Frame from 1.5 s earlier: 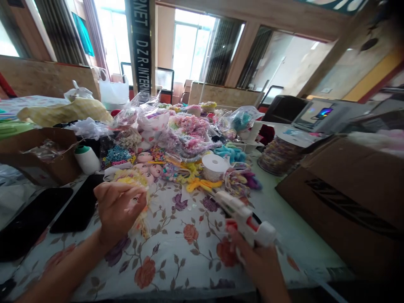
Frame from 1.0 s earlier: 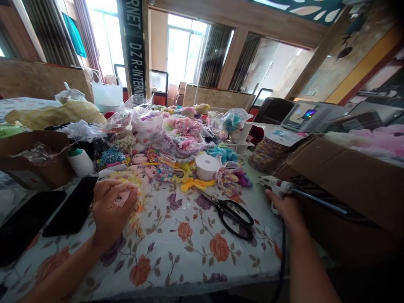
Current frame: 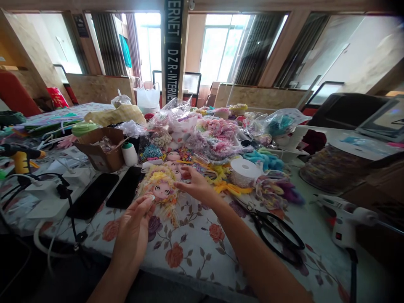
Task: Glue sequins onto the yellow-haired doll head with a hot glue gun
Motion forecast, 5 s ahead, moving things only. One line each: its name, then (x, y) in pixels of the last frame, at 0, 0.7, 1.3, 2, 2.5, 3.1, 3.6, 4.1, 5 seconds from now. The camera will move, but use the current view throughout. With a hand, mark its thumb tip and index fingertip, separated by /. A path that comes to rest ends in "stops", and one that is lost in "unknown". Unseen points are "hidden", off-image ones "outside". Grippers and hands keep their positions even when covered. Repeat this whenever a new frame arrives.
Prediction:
yellow-haired doll head: (161, 188) (162, 183) (178, 182) (182, 183) (183, 179) stops
small pink sequin: (152, 198) (157, 191) (168, 187) (182, 190) (186, 187) hidden hidden hidden hidden
left hand: (150, 198)/(148, 197) (157, 190)/(155, 190) (168, 188)/(167, 188) (182, 189)/(181, 191) (186, 186)/(185, 188) stops
right hand: (174, 183)/(179, 169) (165, 188)/(169, 171) (184, 180)/(185, 170) (190, 180)/(192, 171) (191, 179)/(196, 167) stops

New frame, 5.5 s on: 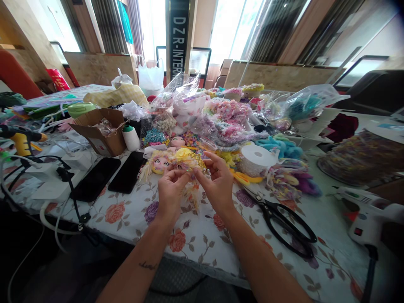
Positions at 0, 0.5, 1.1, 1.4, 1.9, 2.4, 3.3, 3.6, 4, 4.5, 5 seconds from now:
left hand: (192, 171)/(189, 174) (191, 171)/(189, 172) (195, 170)/(193, 168) (194, 168)/(192, 166) (192, 168)/(191, 167) stops

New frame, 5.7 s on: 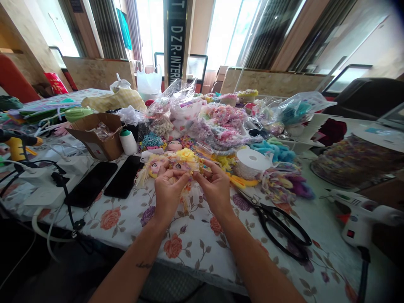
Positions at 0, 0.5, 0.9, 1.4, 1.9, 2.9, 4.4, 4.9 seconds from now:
yellow-haired doll head: (183, 165) (183, 166) (183, 165) (183, 165) (183, 164) (183, 166) (184, 177) (180, 179)
left hand: (187, 173)/(187, 173) (186, 173)/(187, 174) (187, 174)/(187, 174) (187, 173)/(187, 175) (187, 172)/(187, 173) (187, 173)/(187, 173) (163, 166)/(156, 157) (181, 182)/(175, 162)

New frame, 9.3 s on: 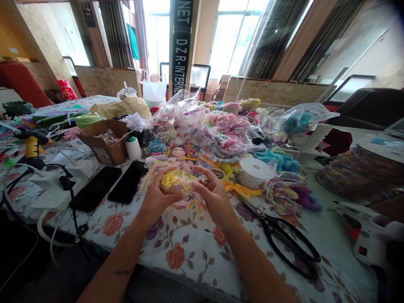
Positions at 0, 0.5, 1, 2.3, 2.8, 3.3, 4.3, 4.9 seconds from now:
yellow-haired doll head: (180, 184) (180, 185) (180, 185) (190, 178) (197, 185) (202, 185) (203, 180) (205, 178)
left hand: (187, 193)/(177, 168) (187, 195)/(177, 169) (187, 194)/(176, 168) (182, 154)/(185, 151) (202, 177)/(200, 166) (194, 168)/(199, 163) (201, 180)/(201, 164) (194, 166)/(198, 161)
right hand: (192, 180)/(193, 167) (190, 186)/(194, 166) (189, 186)/(194, 167) (196, 184)/(197, 171) (202, 192)/(204, 178) (208, 192)/(209, 177) (216, 183)/(213, 178) (214, 184)/(213, 181)

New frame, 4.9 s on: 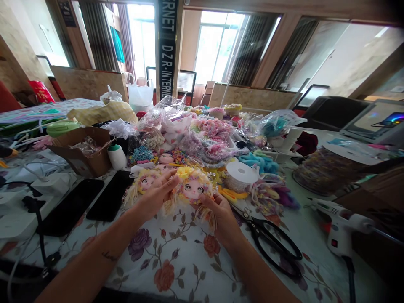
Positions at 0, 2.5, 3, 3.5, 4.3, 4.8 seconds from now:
yellow-haired doll head: (193, 185) hidden hidden (203, 126) stops
left hand: (180, 176)/(185, 169) (192, 201)/(202, 193) (190, 201)/(201, 191) (175, 180)/(179, 171) (185, 194)/(187, 197) (180, 190)/(183, 191)

